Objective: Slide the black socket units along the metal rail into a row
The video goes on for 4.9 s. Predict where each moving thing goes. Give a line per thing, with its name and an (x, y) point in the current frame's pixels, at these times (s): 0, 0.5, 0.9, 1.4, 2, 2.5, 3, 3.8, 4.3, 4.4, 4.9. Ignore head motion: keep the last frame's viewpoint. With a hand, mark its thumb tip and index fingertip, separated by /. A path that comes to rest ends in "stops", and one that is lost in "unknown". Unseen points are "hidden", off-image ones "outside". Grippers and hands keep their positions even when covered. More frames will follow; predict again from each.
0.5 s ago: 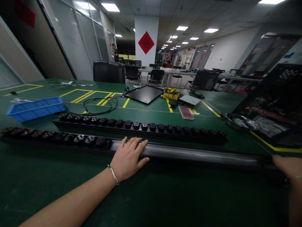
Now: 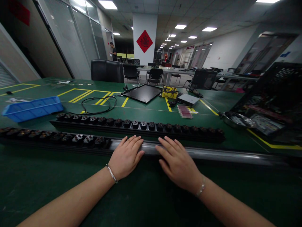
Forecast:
black socket unit: (107, 143) (109, 143) (112, 143) (114, 143) (131, 146) (146, 146) (155, 147) (177, 149) hidden hidden hidden
left hand: (143, 151)/(144, 141) (133, 152)/(120, 136) (129, 149)/(118, 134) (132, 151)/(125, 139) (135, 157)/(125, 137) (144, 164)/(144, 143) (145, 159)/(151, 143) (148, 158)/(150, 141) stops
right hand: (164, 157)/(158, 146) (158, 164)/(150, 151) (159, 163)/(150, 151) (160, 163)/(150, 151) (160, 163)/(150, 151) (160, 164)/(146, 153) (161, 163)/(148, 151) (162, 161)/(166, 154) (181, 161)/(189, 161) (182, 161)/(194, 163) (201, 160)/(200, 165)

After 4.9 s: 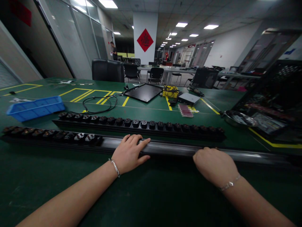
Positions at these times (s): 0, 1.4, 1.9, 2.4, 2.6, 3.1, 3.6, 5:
black socket unit: (98, 140) (98, 140) (98, 140) (98, 140) (98, 140) (103, 140) (108, 139) (151, 146)
left hand: (148, 156)/(150, 140) (148, 156)/(150, 140) (148, 156)/(150, 140) (148, 156)/(150, 140) (148, 154)/(149, 140) (113, 138)/(109, 133) (114, 140)/(112, 137) (142, 163)/(147, 141)

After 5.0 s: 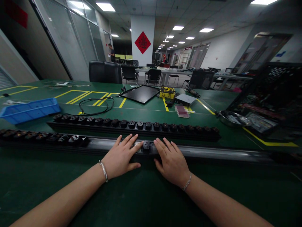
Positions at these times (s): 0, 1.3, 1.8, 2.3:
black socket unit: (146, 146) (160, 147) (164, 148) (185, 148)
left hand: (138, 164)/(143, 142) (140, 158)/(146, 141) unknown
right hand: (157, 158)/(154, 142) (159, 159)/(156, 152) (162, 158)/(159, 152) (177, 159)/(178, 157)

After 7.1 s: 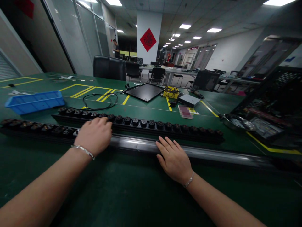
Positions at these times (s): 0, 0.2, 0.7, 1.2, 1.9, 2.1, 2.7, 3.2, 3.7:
black socket unit: (93, 135) (94, 135) (97, 136) (133, 142) (150, 144) (151, 145) (154, 144) (166, 146) hidden
left hand: (112, 131)/(111, 128) (90, 131)/(83, 133) (97, 132)/(96, 134) (131, 144)/(133, 130) (144, 161)/(146, 140) (144, 161)/(147, 140) (145, 157)/(150, 139) stops
right hand: (158, 154)/(156, 143) (158, 154)/(156, 143) (158, 154)/(156, 143) (158, 154)/(156, 143) (159, 154)/(157, 142) (159, 154)/(156, 141) (158, 158)/(149, 148) (165, 157)/(162, 152) (181, 158)/(182, 158)

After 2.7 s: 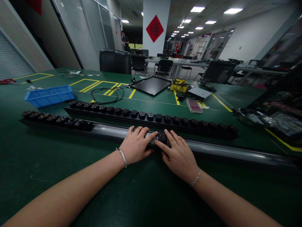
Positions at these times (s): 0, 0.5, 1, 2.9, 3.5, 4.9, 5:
black socket unit: (161, 137) (174, 140) hidden hidden hidden hidden hidden
left hand: (152, 150)/(157, 133) (152, 149)/(157, 133) (151, 149)/(157, 133) (151, 149)/(157, 133) (153, 148)/(155, 133) (95, 125)/(92, 129) (95, 126)/(92, 129)
right hand: (165, 152)/(156, 141) (172, 151)/(169, 146) (189, 153)/(190, 153) (273, 148)/(284, 154) (163, 151)/(158, 140) (163, 152)/(161, 145) (163, 152)/(162, 146)

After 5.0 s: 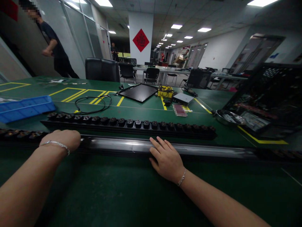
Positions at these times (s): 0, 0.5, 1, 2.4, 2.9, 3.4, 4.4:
black socket unit: hidden (80, 140) hidden (135, 144) (149, 145) (150, 144) (174, 145)
right hand: (152, 158)/(150, 152) (151, 157)/(153, 153) (167, 157)/(166, 154) (174, 159)/(170, 151) (170, 156)/(166, 145) (157, 158)/(145, 148) (167, 155)/(163, 150)

